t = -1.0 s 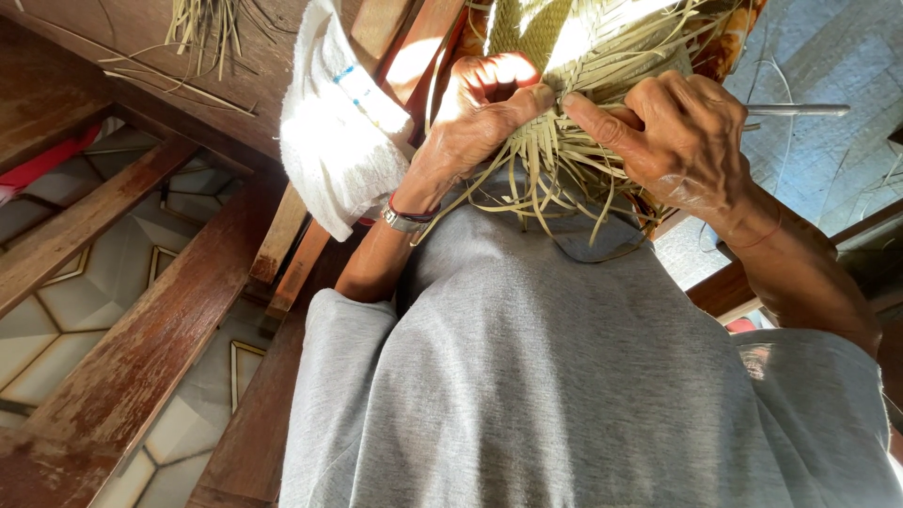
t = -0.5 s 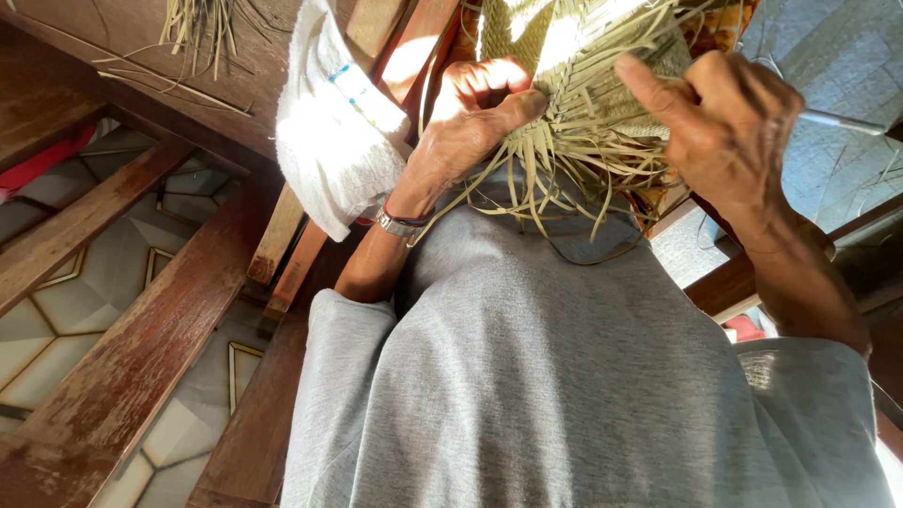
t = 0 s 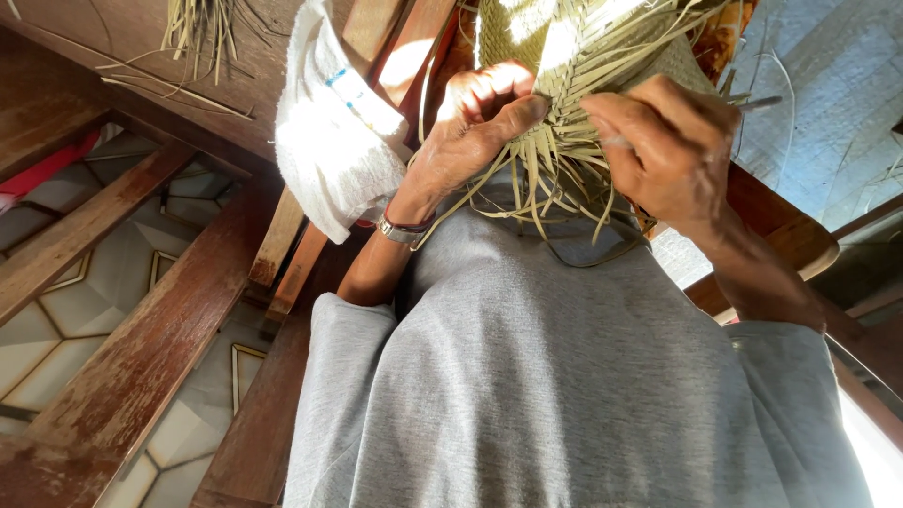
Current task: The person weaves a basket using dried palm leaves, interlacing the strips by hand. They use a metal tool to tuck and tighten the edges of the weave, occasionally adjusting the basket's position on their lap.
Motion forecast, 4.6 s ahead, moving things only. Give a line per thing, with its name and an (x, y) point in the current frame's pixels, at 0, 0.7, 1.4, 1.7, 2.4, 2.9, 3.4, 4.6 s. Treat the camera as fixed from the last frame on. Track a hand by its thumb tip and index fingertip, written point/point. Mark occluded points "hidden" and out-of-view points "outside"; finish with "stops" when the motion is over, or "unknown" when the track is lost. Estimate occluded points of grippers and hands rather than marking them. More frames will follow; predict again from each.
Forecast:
woven palm leaf basket: (581, 68) (580, 70) (578, 67) (570, 64) (569, 64) (574, 58) (573, 48) (580, 61)
thin metal weaving tool: (742, 106) (722, 113) (720, 118) (714, 119) (689, 129) (680, 26) (653, 36) (658, 46)
left hand: (546, 98)/(513, 121) (569, 126)/(548, 108) (538, 109)/(533, 77) (522, 116)/(521, 97) (512, 116)/(511, 126) (513, 109)/(511, 101) (501, 95)/(505, 87) (513, 99)/(511, 92)
right hand: (600, 101)/(590, 98) (617, 97)/(592, 115) (576, 95)/(583, 92) (577, 85)/(578, 88) (561, 105)/(560, 112) outside (646, 9)/outside (653, 17)/outside

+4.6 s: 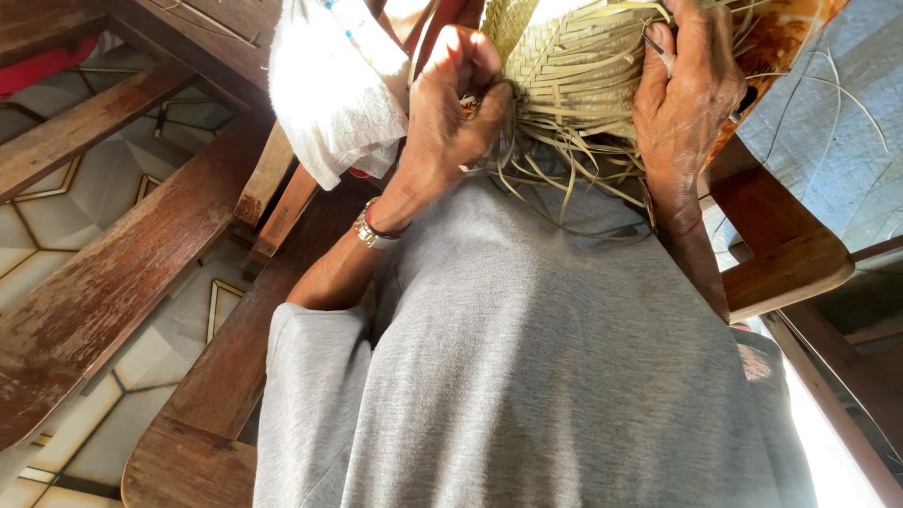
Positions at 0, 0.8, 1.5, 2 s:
woven palm leaf basket: (576, 62) (552, 81) (574, 28) (568, 37)
thin metal weaving tool: (663, 56) (761, 103) (546, 188) (551, 181)
left hand: (499, 94)/(495, 87) (512, 121)/(494, 109) (551, 71)/(524, 109) (554, 103)/(547, 84)
right hand: (662, 23)/outside (745, 57)/(761, 37) (544, 184)/(526, 179) (551, 178)/(536, 174)

